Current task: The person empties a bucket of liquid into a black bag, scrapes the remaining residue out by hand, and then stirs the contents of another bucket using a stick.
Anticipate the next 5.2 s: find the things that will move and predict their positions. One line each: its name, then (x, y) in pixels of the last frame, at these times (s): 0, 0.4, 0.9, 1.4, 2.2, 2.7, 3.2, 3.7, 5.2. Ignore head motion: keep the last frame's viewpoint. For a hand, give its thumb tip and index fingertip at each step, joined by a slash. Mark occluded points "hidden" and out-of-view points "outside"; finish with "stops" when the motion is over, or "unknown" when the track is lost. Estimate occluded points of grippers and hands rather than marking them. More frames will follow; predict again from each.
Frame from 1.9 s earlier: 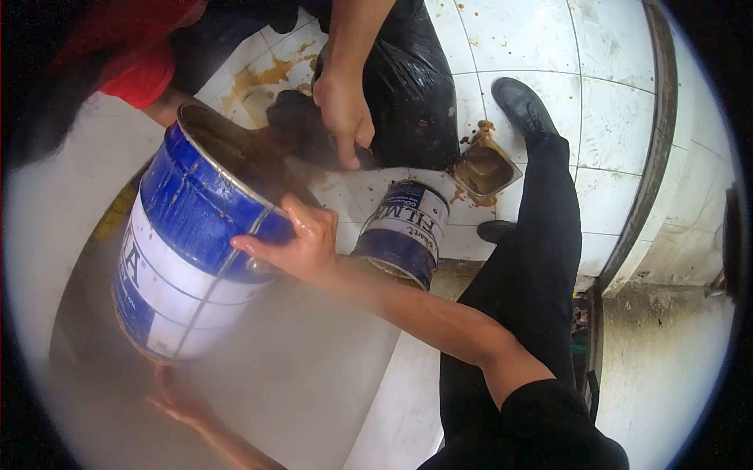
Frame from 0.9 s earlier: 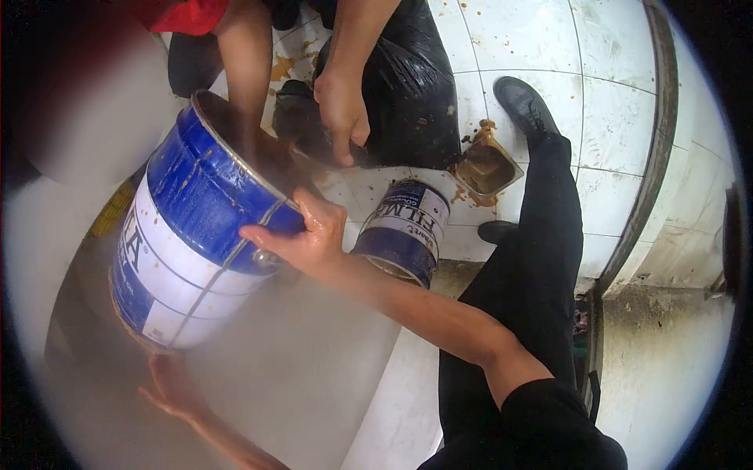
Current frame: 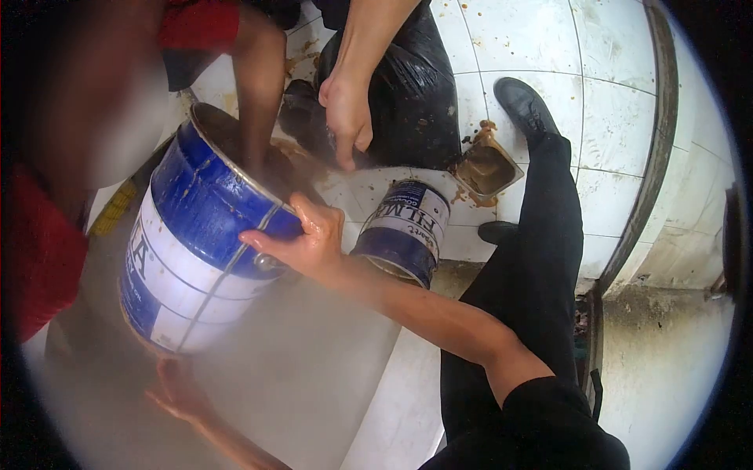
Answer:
blue and white metal bucket with yellow interior: (207, 233) (208, 232) (209, 230) (208, 228) (223, 225) (268, 241) (248, 270) (276, 279) (323, 263)
blue and white metal bucket with dark interior: (402, 233) (402, 233) (402, 233) (402, 233) (402, 233) (402, 233) (411, 223) (421, 187) (430, 206)
left hand: (148, 393)/(160, 357) (149, 391)/(159, 356) (150, 391)/(160, 355) (151, 387)/(163, 354) (178, 366)/(193, 337) (261, 346)/(275, 328) (348, 329)/(354, 313) (406, 298)/(391, 284) (423, 290)/(427, 280)
right hand: (248, 236)/(299, 225) (249, 240)/(296, 227) (251, 239)/(297, 229) (247, 243)/(290, 226) (239, 240)/(255, 204) (205, 289)/(226, 283) (199, 318)/(195, 298) (238, 328)/(236, 316) (337, 294)/(335, 287)

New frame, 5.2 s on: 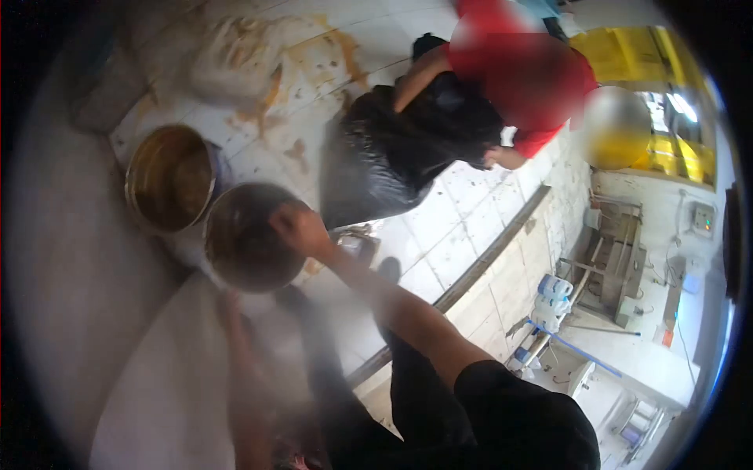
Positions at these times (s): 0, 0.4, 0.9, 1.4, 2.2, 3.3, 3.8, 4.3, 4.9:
blue and white metal bucket with yellow interior: (174, 180) (174, 180) (174, 180) (174, 180) (174, 180) (173, 180) (177, 190) (321, 265) (433, 272)
blue and white metal bucket with dark interior: (255, 236) (248, 234) (253, 236) (257, 229) (257, 238) (253, 238) (285, 251) (452, 259) (491, 244)
left hand: (221, 295)/(223, 289) (241, 278)/(221, 266) (236, 263)/(216, 241) (272, 285)/(251, 264) (242, 289)/(220, 278) (166, 226)/(164, 223) (148, 226)/(141, 224) (298, 323)/(286, 309) (431, 307)/(432, 300)
right hand: (276, 223)/(278, 216) (343, 253)/(345, 250) (301, 254)/(311, 244) (246, 182)/(243, 121) (306, 236)/(301, 210) (306, 232)/(307, 229) (347, 270)/(348, 263) (483, 302)/(481, 297) (498, 276)/(497, 276)

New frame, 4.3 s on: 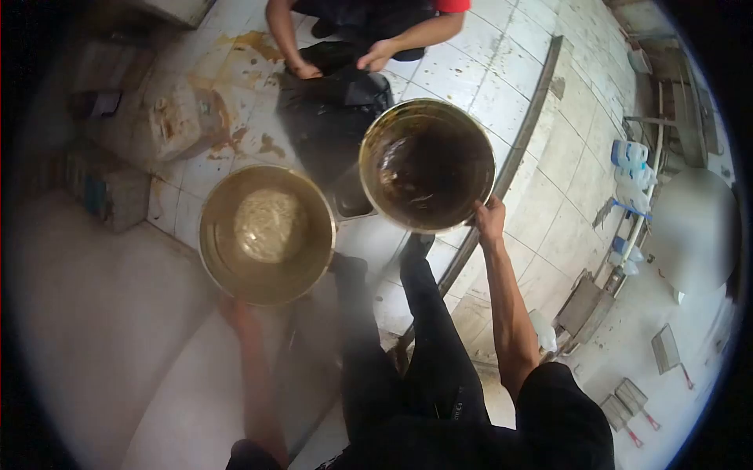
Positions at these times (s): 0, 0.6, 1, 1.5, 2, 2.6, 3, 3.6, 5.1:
blue and white metal bucket with yellow interior: (267, 234) (415, 188) (446, 186) (471, 182) stops
blue and white metal bucket with dark interior: (427, 164) (504, 125) (518, 116) (510, 116) (510, 116) (510, 116) (510, 116) (510, 116) hidden
left hand: (238, 287)/(231, 279) (401, 230)/(398, 221) (432, 206)/(431, 199) (451, 212)/(440, 210) (253, 266)/(250, 267) (199, 273)/(200, 274) (190, 285)/(192, 287) (130, 234)/(133, 233) (121, 237)/(127, 233)
right hand: (476, 202)/(473, 197) (525, 161)/(525, 160) (536, 150)/(535, 156) (510, 169)/(512, 168) (346, 179)/(348, 169) (175, 149)/(179, 141) (165, 144)/(171, 139) (121, 124)/(124, 125) (89, 110)/(93, 104)

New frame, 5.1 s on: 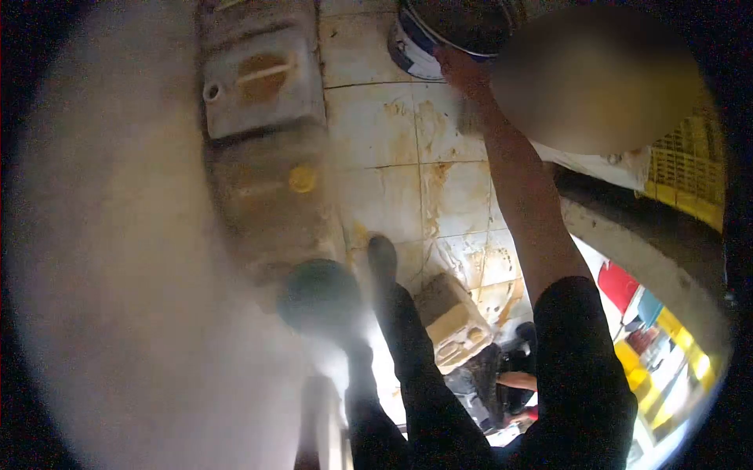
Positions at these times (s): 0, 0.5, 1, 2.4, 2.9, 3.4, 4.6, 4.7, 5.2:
blue and white bucket of dark sludge: (453, 33) (453, 33) (453, 33) (453, 33) (453, 33) (442, 28) (414, 91) (417, 98) (433, 155)
thin stirring stick: hidden (449, 15) (444, 4) (428, 9) (417, 12) hidden (448, 80) (445, 101) (449, 196)
left hand: (310, 382)/(317, 377) (295, 386)/(297, 382) (296, 395)/(302, 390) (290, 405)/(295, 396) (371, 232)/(375, 222) outside (384, 88)/(369, 77) (340, 153)/(329, 133) (276, 355)/(272, 341)
right hand: (436, 58)/(447, 54) (455, 47)/(461, 46) (443, 11)/(442, 21) (423, 29)/(431, 25) (420, 21)/(421, 28) (465, 13)/(454, 25) (451, 117)/(452, 102) (448, 133)/(447, 117) (439, 221)/(438, 203)

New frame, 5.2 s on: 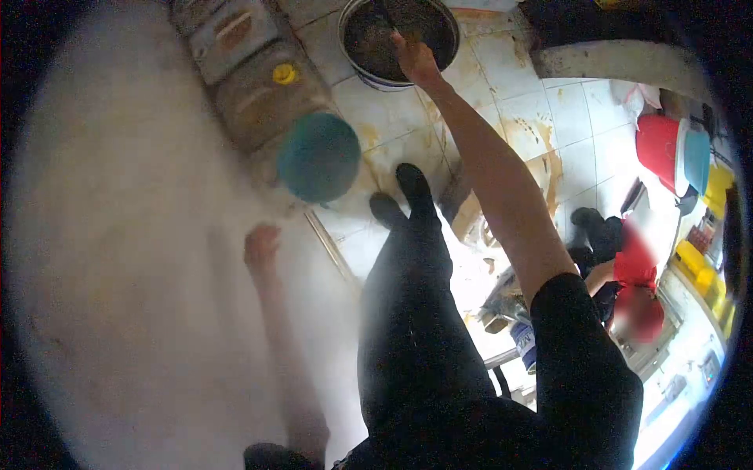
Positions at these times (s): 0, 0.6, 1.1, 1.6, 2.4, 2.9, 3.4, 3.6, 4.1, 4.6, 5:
blue and white bucket of dark sludge: (398, 40) (406, 84) (391, 89) stops
thin stirring stick: (389, 20) (427, 95) (507, 177) hidden hidden hidden hidden hidden hidden hidden hidden
stained white plastic jerrycan: (482, 229) (482, 229) (482, 229) (488, 212) (531, 172) (531, 159) stops
left hand: (267, 238)/(265, 228) (440, 247)/(435, 237) (471, 230)/(465, 218) (466, 224)/(461, 217) (514, 190)/(509, 185) (403, 202)/(391, 199) (480, 237)/(470, 232) (507, 258)/(499, 255) (539, 290)/(534, 284) (554, 286)/(550, 284) (559, 299)/(557, 290)
right hand: (391, 41)/(389, 36) (424, 110)/(422, 109) (491, 212)/(507, 197) (509, 252)/(501, 248) (566, 215)/(558, 206) (509, 278)/(506, 276) (492, 341)/(486, 339) (500, 347)/(497, 344) (548, 338)/(540, 341) (549, 338)/(543, 336) (544, 354)/(537, 347)

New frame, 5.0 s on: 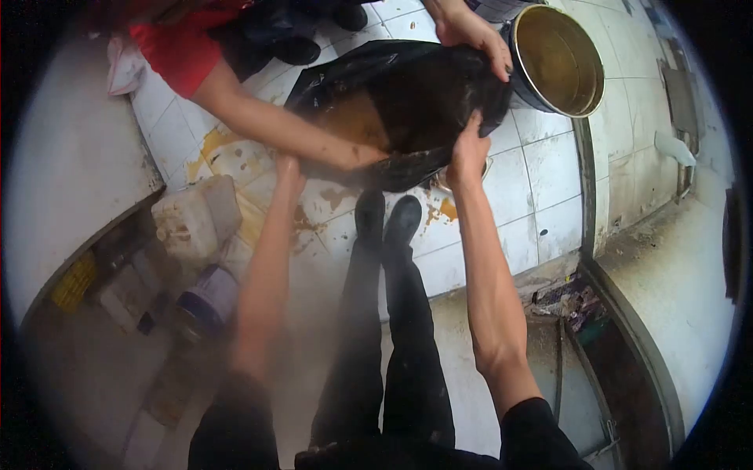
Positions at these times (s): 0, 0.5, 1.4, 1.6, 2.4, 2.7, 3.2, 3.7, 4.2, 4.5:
black plastic garbage bag: (394, 115) (411, 108) (410, 103) (400, 105) (366, 115) (362, 118) (385, 113) (274, 186) stops
left hand: (295, 134)/(296, 129) (278, 141)/(292, 138) (296, 140)/(306, 152) (292, 145)/(306, 161) (287, 161)/(281, 167) (282, 172)/(277, 176) (244, 251)/(253, 244) (222, 334)/(230, 331) (210, 334)/(211, 333) (215, 334)/(216, 334)
right hand: (475, 110)/(466, 119) (525, 87)/(497, 88) (523, 95)/(497, 118) (517, 94)/(496, 118) (442, 138)/(449, 146) (423, 125)/(429, 147) (427, 131)/(425, 121) (228, 269)/(226, 259) (197, 309)/(198, 303) (199, 307)/(200, 303)

